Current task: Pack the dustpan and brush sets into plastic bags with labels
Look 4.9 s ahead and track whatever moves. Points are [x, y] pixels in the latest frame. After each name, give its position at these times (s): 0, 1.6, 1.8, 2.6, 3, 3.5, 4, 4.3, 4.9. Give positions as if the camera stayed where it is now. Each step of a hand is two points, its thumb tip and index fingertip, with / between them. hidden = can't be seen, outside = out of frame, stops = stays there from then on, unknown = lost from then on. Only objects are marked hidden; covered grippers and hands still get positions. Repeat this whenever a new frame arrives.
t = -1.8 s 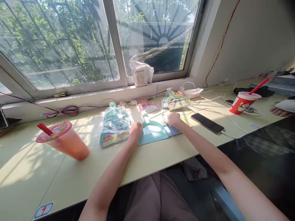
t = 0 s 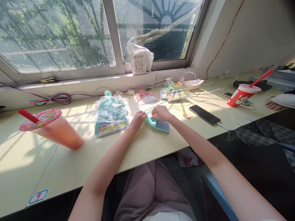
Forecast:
teal dustpan: [156, 122] [146, 111] [145, 111] [141, 106] [138, 103] [145, 102] [143, 106] [140, 110] [142, 104]
teal hand brush: [159, 123] [148, 113] [148, 113] [143, 107] [141, 104] [147, 103] [145, 107] [142, 111] [144, 105]
colorful paper label: [182, 112] [179, 116] [175, 123] [148, 111] [149, 110] [153, 107] [150, 110] [148, 114] [150, 110]
clear plastic bag: [112, 109] [112, 109] [112, 109] [112, 109] [112, 109] [112, 109] [111, 109] [113, 104] [133, 95]
left hand: [142, 118]/[147, 120] [142, 111]/[139, 109] [142, 111]/[139, 108] unknown
right hand: [152, 117]/[153, 116] [175, 114]/[173, 113] [172, 125]/[169, 119] [143, 107]/[148, 108] [146, 107]/[152, 102] [149, 106]/[150, 105] [149, 110]/[149, 108] [146, 112]/[147, 111] [147, 109]/[148, 107]

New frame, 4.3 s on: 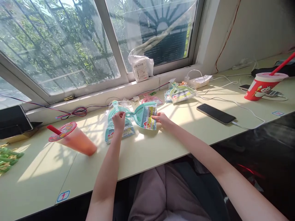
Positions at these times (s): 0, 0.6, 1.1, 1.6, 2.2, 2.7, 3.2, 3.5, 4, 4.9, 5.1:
teal dustpan: [143, 115] [145, 110] [148, 105] [149, 106] [147, 107] [149, 108] [147, 106] [147, 109] [148, 107] [151, 105] [151, 105]
teal hand brush: [146, 116] [147, 111] [150, 106] [151, 107] [149, 108] [150, 109] [149, 107] [149, 109] [150, 108] [152, 106] [152, 106]
colorful paper label: [150, 118] [151, 115] [154, 111] [155, 110] [152, 113] [153, 113] [154, 110] [151, 112] [153, 111] [155, 111] [156, 111]
clear plastic bag: [119, 112] [135, 103] [145, 100] [146, 102] [145, 105] [146, 106] [145, 105] [146, 105] [146, 104] [151, 103] [151, 104]
left hand: [126, 113]/[126, 115] [137, 112]/[131, 108] [148, 114]/[146, 110] [139, 111]/[134, 109] [143, 115]/[145, 116] [144, 118]/[147, 122] [151, 117]/[153, 115] [150, 113]/[153, 107] [149, 115]/[146, 107] [149, 114]/[145, 113] [152, 116]/[150, 116]
right hand: [150, 117]/[151, 116] [150, 114]/[151, 112] [152, 110]/[154, 110] [153, 111]/[155, 110] [150, 113]/[152, 111] [152, 113]/[153, 112] [150, 113]/[152, 113] [147, 115]/[149, 115] [151, 112]/[153, 112] [154, 110]/[157, 110] [155, 110]/[157, 110]

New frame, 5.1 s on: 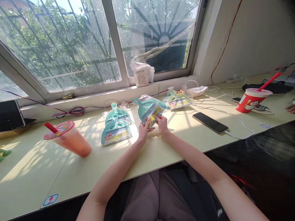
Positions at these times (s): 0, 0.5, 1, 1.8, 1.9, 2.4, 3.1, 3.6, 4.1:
teal dustpan: [150, 110] [149, 110] [152, 109] [147, 111] [148, 111] [147, 111] [148, 111] [145, 111] [144, 117]
teal hand brush: [151, 111] [150, 111] [154, 110] [148, 112] [150, 112] [148, 113] [150, 112] [147, 112] [145, 117]
colorful paper label: [154, 116] [154, 116] [157, 115] [152, 119] [153, 119] [151, 118] [153, 117] [149, 118] [147, 120]
clear plastic bag: [150, 109] [149, 110] [153, 109] [148, 111] [149, 111] [148, 111] [149, 111] [146, 112] [145, 117]
left hand: [150, 120]/[148, 120] [148, 119]/[147, 121] [155, 122]/[152, 122] [150, 120]/[143, 116] [151, 121]/[144, 116] [149, 121]/[144, 115] [150, 121]/[147, 116] [144, 121]/[141, 118] [139, 121]/[139, 119]
right hand: [153, 115]/[155, 115] [155, 114]/[155, 115] [157, 113]/[159, 113] [156, 112]/[156, 113] [158, 111]/[158, 113] [153, 115]/[156, 111] [155, 113]/[158, 111] [155, 112]/[155, 115] [158, 112]/[158, 112]

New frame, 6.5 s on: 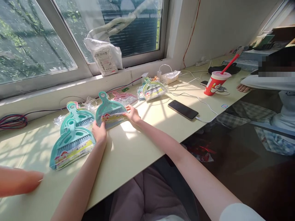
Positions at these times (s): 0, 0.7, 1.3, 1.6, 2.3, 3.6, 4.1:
pink dustpan: [124, 98] [124, 98] [121, 99] [120, 99] [126, 106] [116, 110] [118, 110]
pink hand brush: [125, 99] [125, 99] [122, 99] [121, 100] [127, 106] [118, 111] [120, 111]
colorful paper label: [128, 102] [128, 102] [124, 103] [122, 103] [129, 111] [122, 117] [124, 116]
clear plastic bag: [124, 98] [124, 98] [122, 99] [121, 100] [127, 108] [117, 111] [118, 111]
left hand: [105, 121]/[101, 118] [120, 122]/[120, 113] [119, 123]/[119, 114] [119, 122]/[118, 113] [123, 114]/[122, 109] [117, 121]/[111, 114] [116, 119]/[116, 115]
right hand: [123, 114]/[124, 109] [121, 105]/[120, 105] unknown

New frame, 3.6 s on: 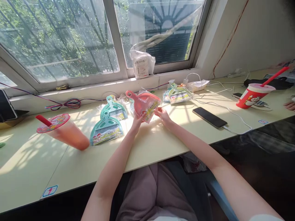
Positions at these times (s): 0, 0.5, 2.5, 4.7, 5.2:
pink dustpan: [145, 105] [146, 105] [155, 99] hidden [143, 111]
pink hand brush: [147, 106] [148, 106] [157, 101] hidden [145, 113]
colorful paper label: [150, 111] [152, 110] [163, 104] [172, 104] [167, 113]
clear plastic bag: [146, 106] [147, 106] [99, 117] stops
left hand: [147, 113]/[141, 107] [146, 111]/[144, 109] [120, 106]/[106, 100] unknown
right hand: [153, 109]/[155, 109] [155, 109]/[157, 105] [164, 105]/[166, 100] [163, 111]/[160, 102] [164, 112]/[162, 101]

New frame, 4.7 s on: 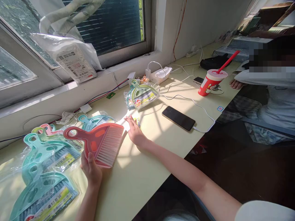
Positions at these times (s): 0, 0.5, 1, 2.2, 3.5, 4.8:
pink dustpan: hidden [99, 148] [99, 152] [101, 147] [86, 156] [117, 157]
pink hand brush: hidden [104, 150] [104, 153] [106, 150] [87, 146] [156, 140]
colorful paper label: [137, 123] [134, 144] stops
right hand: [130, 130]/[123, 119] [131, 132]/[125, 118] [136, 128]/[136, 118] [136, 127]/[146, 125] [91, 151]/[93, 152] [149, 131]/[150, 129]

